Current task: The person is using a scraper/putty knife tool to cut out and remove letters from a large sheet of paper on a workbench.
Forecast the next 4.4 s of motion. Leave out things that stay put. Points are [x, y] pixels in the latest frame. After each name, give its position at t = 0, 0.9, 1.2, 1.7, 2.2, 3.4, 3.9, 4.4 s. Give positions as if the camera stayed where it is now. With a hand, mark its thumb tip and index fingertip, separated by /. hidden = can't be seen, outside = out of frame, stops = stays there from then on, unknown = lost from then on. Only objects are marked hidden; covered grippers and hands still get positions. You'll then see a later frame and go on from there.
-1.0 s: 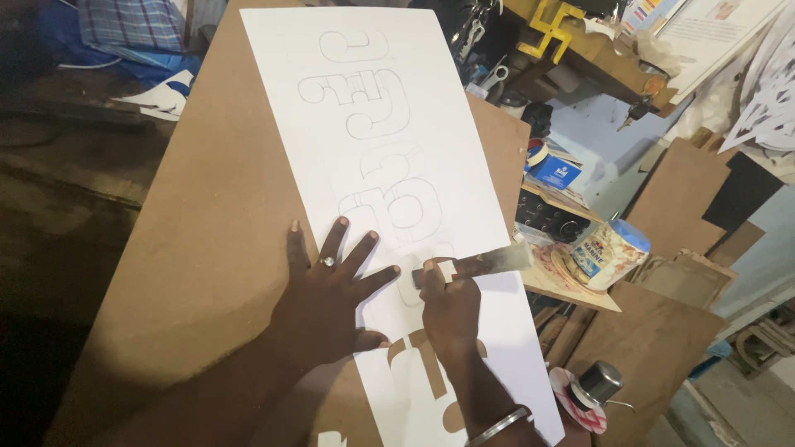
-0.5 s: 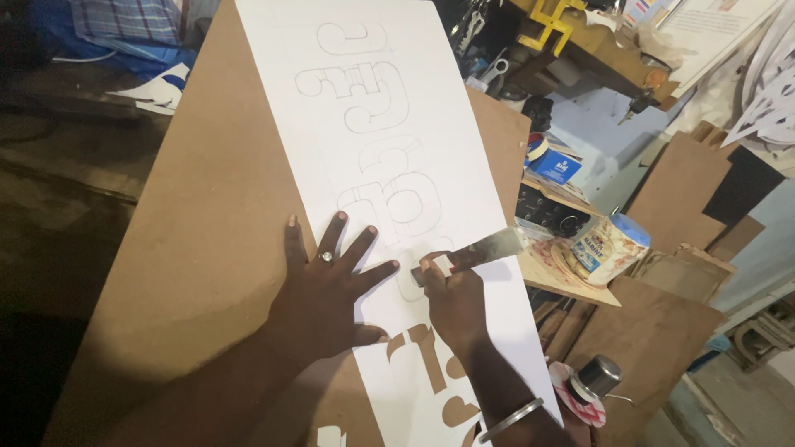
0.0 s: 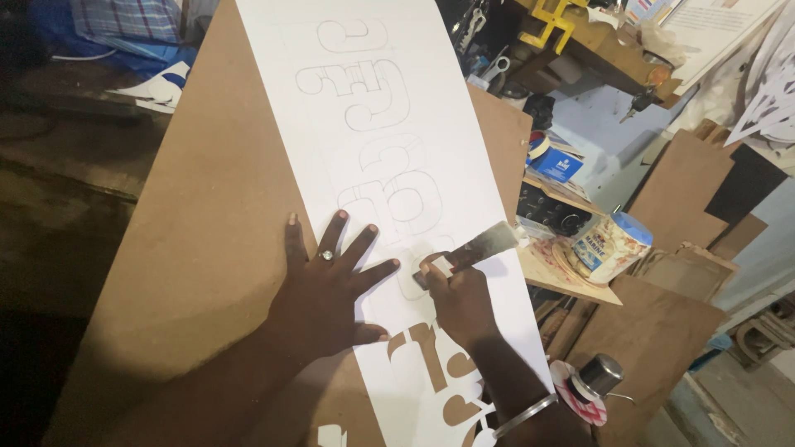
left hand: [384, 340]/[397, 259] [385, 338]/[389, 244] stops
right hand: [425, 266]/[430, 289] [428, 248]/[419, 255] [431, 252]/[422, 253] [431, 249]/[420, 252] [424, 253]/[416, 258] [413, 261]/[418, 284] [414, 268]/[423, 285] [418, 276]/[424, 288]

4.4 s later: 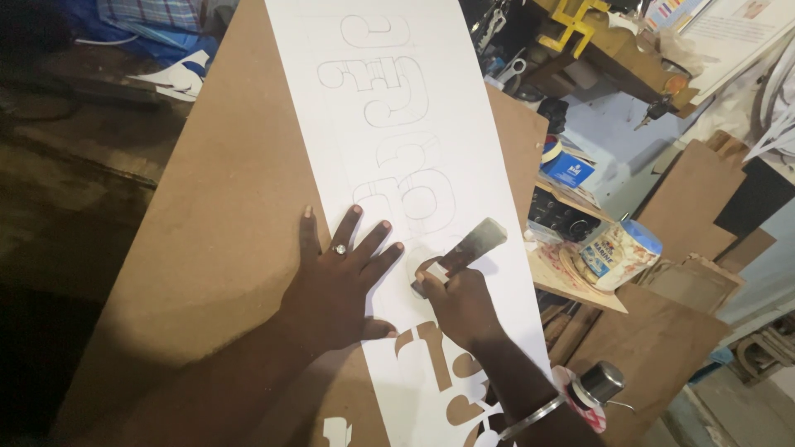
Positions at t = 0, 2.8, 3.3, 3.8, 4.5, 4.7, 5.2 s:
white paper stencil sheet: [427, 256] [386, 246] [371, 216] [340, 258] [364, 293] [364, 309] [360, 320]
flat metal cutting blade: [462, 255] hidden hidden [407, 385] [472, 404] [489, 393] [531, 413]
left hand: [391, 336]/[399, 242] [309, 197]/[294, 137] [330, 97]/[350, 50] [361, 176]/[382, 166] [394, 215]/[408, 204] [392, 241]/[407, 219] [378, 328]/[398, 284]

